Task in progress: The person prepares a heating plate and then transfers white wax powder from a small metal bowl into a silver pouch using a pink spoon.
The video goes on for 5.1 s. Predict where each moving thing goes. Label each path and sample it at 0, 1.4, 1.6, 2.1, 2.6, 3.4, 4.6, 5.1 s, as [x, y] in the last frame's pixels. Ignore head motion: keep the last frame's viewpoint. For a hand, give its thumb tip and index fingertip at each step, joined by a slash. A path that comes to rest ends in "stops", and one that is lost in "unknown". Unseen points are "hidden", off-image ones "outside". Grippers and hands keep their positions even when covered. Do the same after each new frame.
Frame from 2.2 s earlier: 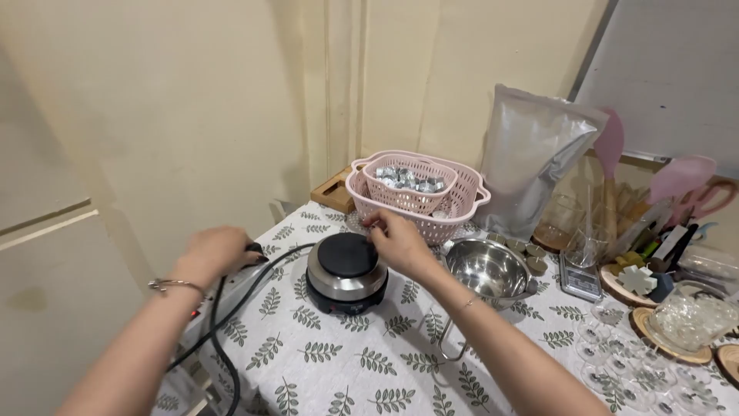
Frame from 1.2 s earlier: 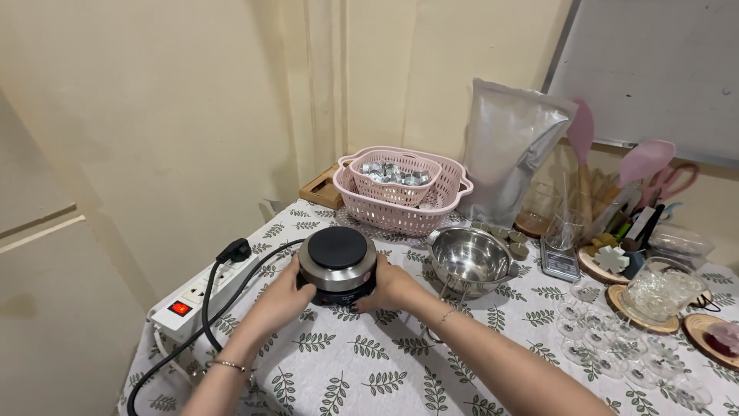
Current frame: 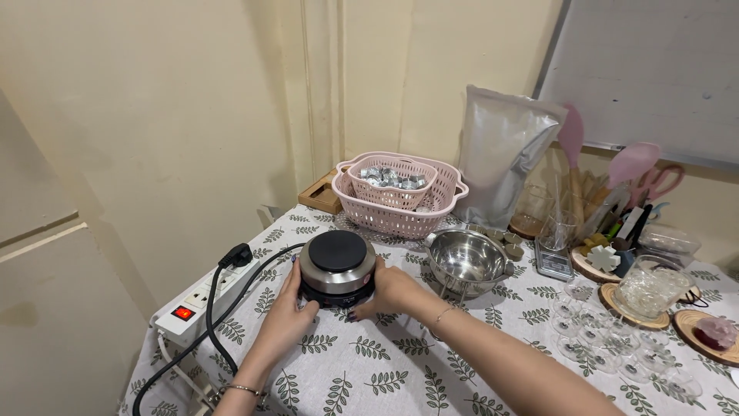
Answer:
small black and steel hot plate: [337, 267] [334, 268] [333, 268] [332, 268] [336, 271] [346, 282] [341, 288] [352, 293]
steel melting bowl with wire handle: [466, 261] [466, 261] [466, 261] [466, 261] [466, 261] [466, 261] [378, 231] [354, 237]
left hand: [315, 304]/[295, 255] [312, 308]/[293, 256] [312, 307]/[293, 256] [311, 307]/[292, 257] [311, 298]/[296, 261] [305, 343]/[279, 305] [357, 324]/[314, 265] [329, 319]/[305, 276]
right hand: [357, 319]/[380, 264] [354, 316]/[380, 271] [359, 311]/[378, 272] [361, 307]/[376, 271] [358, 310]/[357, 290] [473, 282]/[489, 281] [393, 269]/[383, 279] [386, 272]/[377, 282]

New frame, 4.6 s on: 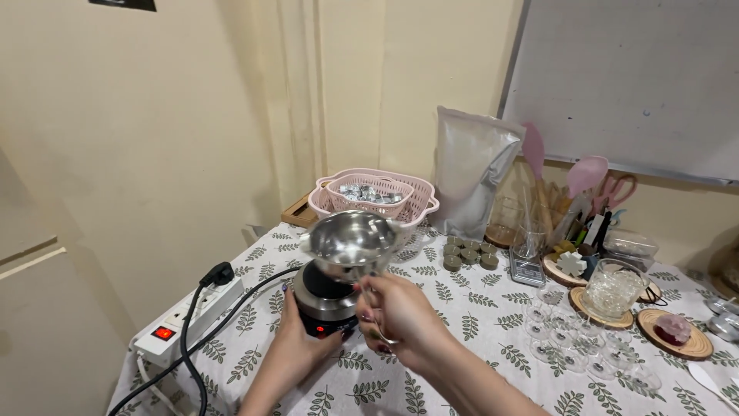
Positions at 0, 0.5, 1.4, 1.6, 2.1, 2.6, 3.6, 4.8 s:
steel melting bowl with wire handle: [352, 244] [330, 252] [334, 174] stops
silver pouch of wax powder: [473, 172] [473, 172] [473, 172] [473, 172] [459, 145] [469, 152] [463, 287] [453, 291]
left hand: [341, 334]/[299, 279] [315, 331]/[292, 291] [305, 208]/[321, 202] [365, 194]/[374, 197] [365, 143]/[370, 150] [371, 131]/[377, 137] [460, 188]/[446, 207] [442, 197]/[435, 195]
right hand: [370, 279]/[361, 289] [364, 283]/[356, 292] [420, 182]/[417, 202] [408, 166]/[399, 171] [474, 116]/[479, 93] [489, 99]/[489, 104] [487, 205]/[490, 211] [472, 220]/[459, 210]

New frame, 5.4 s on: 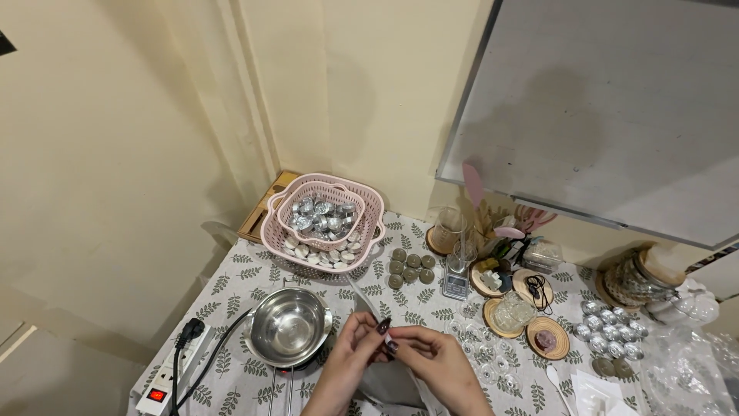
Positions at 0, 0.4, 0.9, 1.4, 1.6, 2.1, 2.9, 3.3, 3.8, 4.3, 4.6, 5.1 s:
silver pouch of wax powder: [387, 370] [389, 367] [391, 362] [393, 356] [394, 359] [393, 356] [386, 335] [385, 331] [383, 333] [388, 335] [396, 340] [397, 340]
left hand: [378, 329]/[378, 328] [379, 323]/[377, 325] [385, 327]/[383, 323] [400, 337]/[393, 336] [396, 334]/[392, 335] [396, 336]/[397, 336] [400, 338]/[399, 347] [401, 341]/[400, 347] [399, 338]/[398, 346] [394, 335]/[406, 333] [373, 352]/[379, 347] [339, 346]/[332, 360]
right hand: [399, 349]/[390, 336] [403, 342]/[392, 339] [410, 355]/[397, 333] [407, 354]/[406, 325] [409, 348]/[406, 323] [414, 345]/[416, 339] [412, 349]/[420, 346] [410, 353]/[420, 353] [411, 345]/[402, 355] [417, 333]/[401, 334] [432, 330]/[433, 343] [469, 328]/[481, 343]

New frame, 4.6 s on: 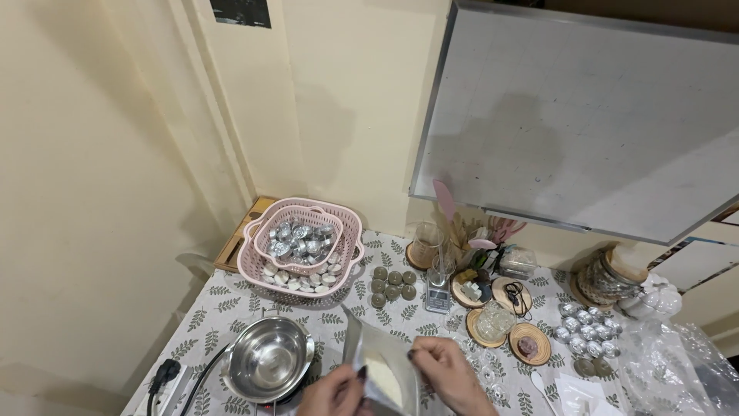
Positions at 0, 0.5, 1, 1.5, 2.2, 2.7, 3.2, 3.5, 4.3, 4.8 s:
silver pouch of wax powder: [380, 370] [379, 370] [397, 370] [400, 385] [400, 385] [400, 385] [400, 385] [400, 385] [396, 390] [393, 394]
pink silicone spoon with wooden handle: [478, 248] [478, 248] [478, 248] [484, 249] [440, 248] [399, 307] [371, 290] [449, 306] [440, 357] [414, 359]
left hand: [357, 384]/[363, 378] [319, 383]/[313, 399] [354, 387]/[337, 336] [361, 333]/[337, 280] [401, 312]/[381, 257] [395, 307]/[396, 298] [325, 294]/[338, 276] [371, 330]/[357, 311] [363, 380]/[371, 310] [357, 382]/[360, 315]
right hand: [414, 357]/[416, 371] [450, 352]/[463, 367] [446, 350]/[452, 355] [492, 254]/[504, 238] [458, 225]/[444, 198] [398, 283]/[388, 262] [484, 284]/[471, 264] [456, 295]/[444, 288] [427, 359]/[426, 350] [421, 353]/[424, 350]

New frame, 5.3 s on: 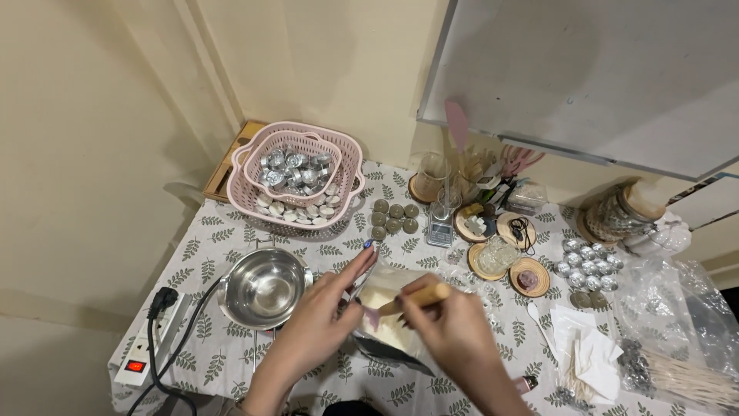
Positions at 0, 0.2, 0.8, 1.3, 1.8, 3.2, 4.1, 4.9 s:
silver pouch of wax powder: [390, 320] [391, 320] [385, 323] [388, 325] [397, 317] [397, 302] [397, 302] [387, 312]
pink silicone spoon with wooden handle: [401, 305] [408, 297] [405, 305] [407, 298] [449, 285] [421, 198] [334, 214] [413, 304]
left hand: [358, 307]/[365, 250] [357, 312]/[368, 244] [353, 322]/[359, 247] [358, 306]/[366, 248] [357, 282]/[360, 242] [194, 294]/[225, 249] [204, 290]/[229, 260] [356, 314]/[353, 261]
right hand: [403, 300]/[405, 298] [413, 293]/[415, 284] [396, 316]/[394, 312] [411, 285]/[414, 288] [502, 250]/[494, 257] [486, 155]/[474, 162] [369, 169]/[362, 181] [408, 306]/[406, 295]

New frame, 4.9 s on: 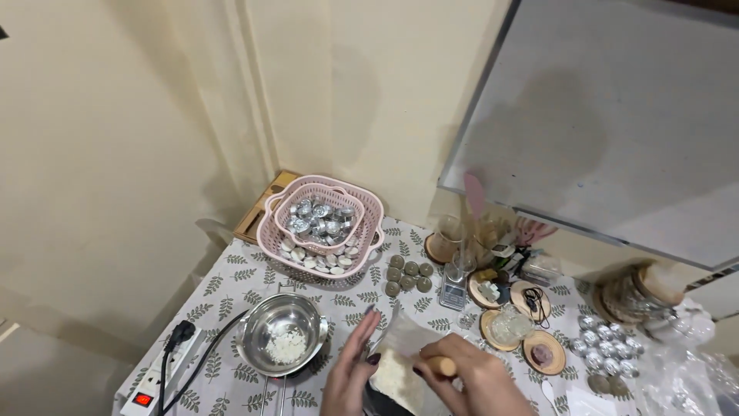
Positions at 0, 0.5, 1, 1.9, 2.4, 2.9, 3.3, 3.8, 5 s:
pink silicone spoon with wooden handle: [427, 365] [419, 363] [428, 361] [463, 359] [492, 355] [511, 344] [479, 286] [352, 265] [426, 359]
left hand: [369, 368]/[370, 314] [372, 358]/[381, 323] [368, 364]/[381, 323] [340, 342]/[359, 316] [327, 341]/[362, 310] [343, 340]/[376, 308] [322, 319]/[356, 285] [226, 325]/[251, 299] [374, 349]/[373, 321]
right hand: [422, 367]/[421, 355] [417, 355]/[420, 345] [438, 341]/[439, 337] [526, 326]/[520, 327] [582, 324]/[567, 328] [598, 317]/[581, 320] [557, 246]/[543, 253] [387, 220]/[382, 227] [422, 370]/[420, 357]

